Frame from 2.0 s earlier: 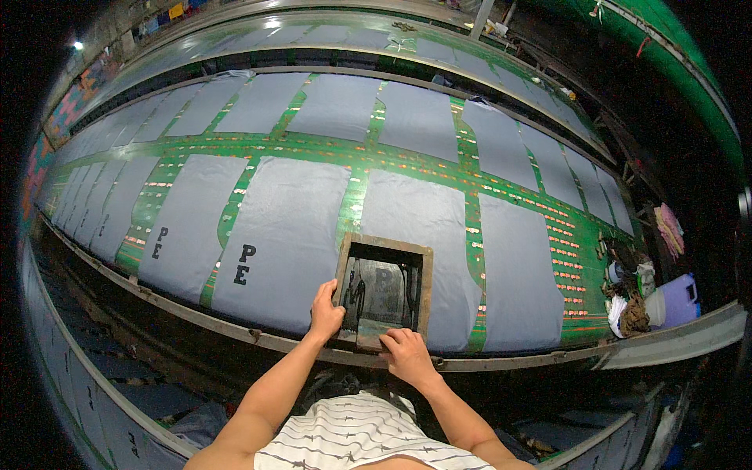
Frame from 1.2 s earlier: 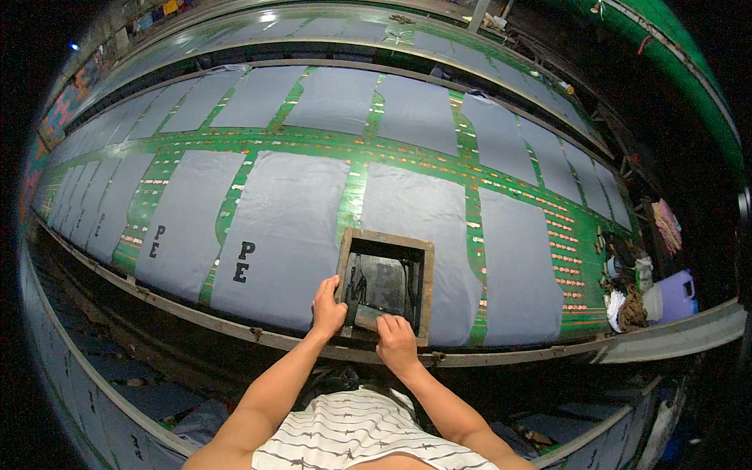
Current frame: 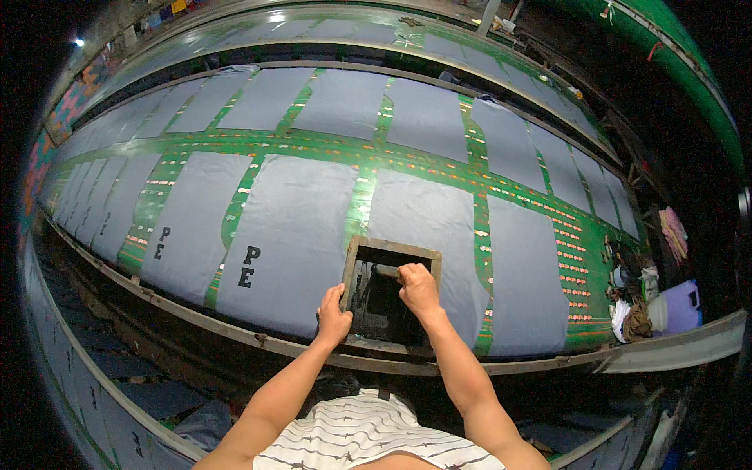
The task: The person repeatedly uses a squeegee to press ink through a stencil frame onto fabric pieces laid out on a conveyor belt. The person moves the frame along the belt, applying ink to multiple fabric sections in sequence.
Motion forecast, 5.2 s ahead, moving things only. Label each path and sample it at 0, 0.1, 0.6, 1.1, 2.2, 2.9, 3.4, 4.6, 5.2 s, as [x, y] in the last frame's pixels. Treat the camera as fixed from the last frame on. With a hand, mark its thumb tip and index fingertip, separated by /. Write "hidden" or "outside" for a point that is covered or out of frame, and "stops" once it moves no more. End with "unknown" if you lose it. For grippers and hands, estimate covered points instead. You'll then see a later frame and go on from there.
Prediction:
wooden screen-printing stencil frame: [390, 296] [389, 297] [389, 298] [390, 297] [503, 304] [508, 309] stops
small ink-stained squeegee: [392, 271] [392, 282] [386, 337] [389, 340] [500, 343] [504, 347] stops
left hand: [345, 311]/[343, 285] [344, 311]/[343, 285] [343, 310]/[343, 285] [345, 309]/[344, 284] [466, 322]/[465, 298] [473, 327]/[472, 303] stops
right hand: [406, 284]/[403, 275] [404, 299]/[400, 289] [396, 357]/[391, 339] [436, 322]/[443, 318] [529, 327]/[531, 324] [534, 331]/[534, 329] [533, 331]/[534, 329] [532, 331]/[533, 329] [525, 358]/[529, 342]

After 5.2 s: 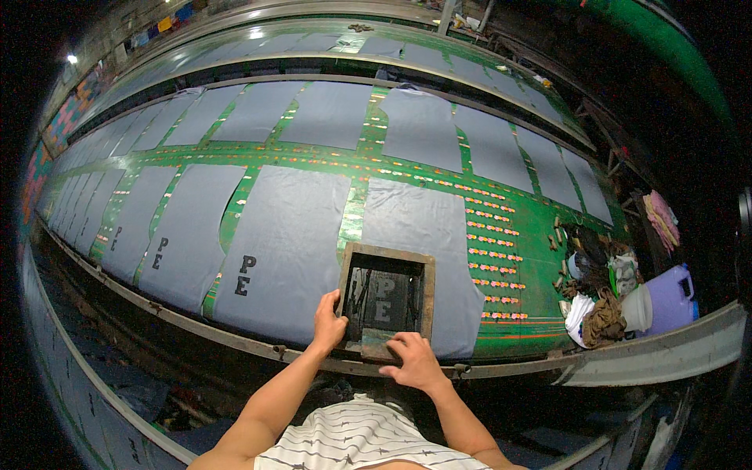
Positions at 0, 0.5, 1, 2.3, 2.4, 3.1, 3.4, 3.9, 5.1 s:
wooden screen-printing stencil frame: [384, 302] [385, 302] [386, 301] [385, 301] [385, 302] [386, 301] [386, 298] [387, 292] [213, 304]
small ink-stained squeegee: [383, 345] [382, 335] [385, 306] [385, 336] [386, 340] [386, 341] [386, 341] [389, 339] [260, 341]
left hand: [342, 317]/[338, 291] [341, 315]/[338, 291] [341, 316]/[339, 292] [342, 315]/[339, 292] [343, 314]/[339, 291] [341, 314]/[338, 290] [339, 314]/[337, 289] [339, 314]/[334, 286] [202, 353]/[181, 331]
right hand: [389, 359]/[395, 339] [397, 348]/[392, 335] [397, 320]/[392, 304] [397, 350]/[391, 334] [395, 357]/[390, 340] [424, 330]/[432, 326] [425, 331]/[434, 325] [430, 330]/[437, 321] [274, 307]/[268, 297]

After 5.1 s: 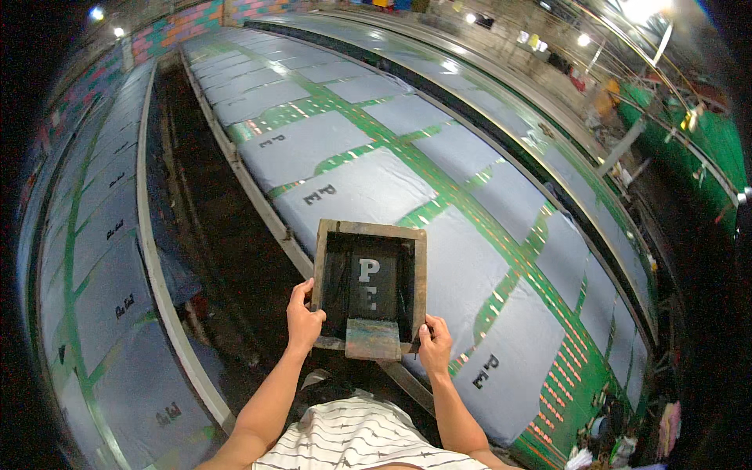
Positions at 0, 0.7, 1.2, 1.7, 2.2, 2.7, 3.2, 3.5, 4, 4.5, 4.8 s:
wooden screen-printing stencil frame: [370, 286] [236, 227] [200, 177] [184, 147] [169, 121] [169, 101] [168, 91] [165, 82] [167, 73] [168, 68] [166, 64]
small ink-stained squeegee: [372, 340] [255, 267] [213, 202] [193, 163] [174, 133] [174, 109] [170, 97] [167, 88] [170, 77] [170, 71] [167, 67]
left hand: [319, 312]/[313, 280] [211, 267]/[197, 244] [180, 211]/[170, 195] [165, 174]/[158, 161] [152, 141]/[148, 133] [155, 115]/[151, 110] [155, 102]/[152, 99] [153, 93]/[151, 90] [157, 82]/[155, 79] [159, 75]/[157, 73] [158, 72]/[156, 70]
right hand: [423, 327]/[423, 316] [290, 236]/[290, 229] [242, 175]/[242, 172] [216, 145]/[217, 140] [194, 119]/[195, 116] [191, 99]/[192, 97] [185, 89]/[186, 87] [181, 80]/[182, 79] [181, 71]/[182, 70] [181, 66]/[181, 65] [177, 61]/[178, 61]

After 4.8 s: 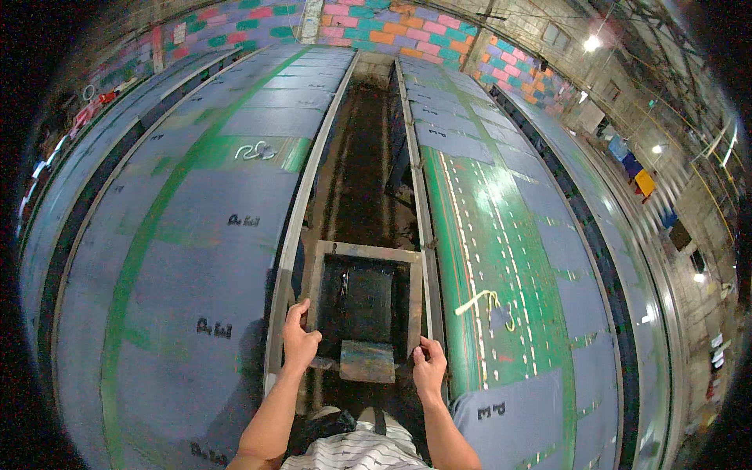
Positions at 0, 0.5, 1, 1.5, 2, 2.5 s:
wooden screen-printing stencil frame: [365, 308] [365, 196] [370, 132] [372, 97] [376, 79] [376, 68]
small ink-stained squeegee: [367, 362] [367, 231] [372, 153] [372, 110] [378, 88] [377, 75]
left hand: [315, 335]/[308, 302] [329, 213]/[325, 191] [343, 141]/[341, 128] [350, 101]/[348, 92] [360, 82]/[358, 76] [363, 70]/[361, 65]
right hand: [417, 350]/[419, 340] [404, 227]/[405, 222] [398, 153]/[400, 150] [392, 111]/[395, 110] [394, 91]/[396, 89] [391, 77]/[393, 76]

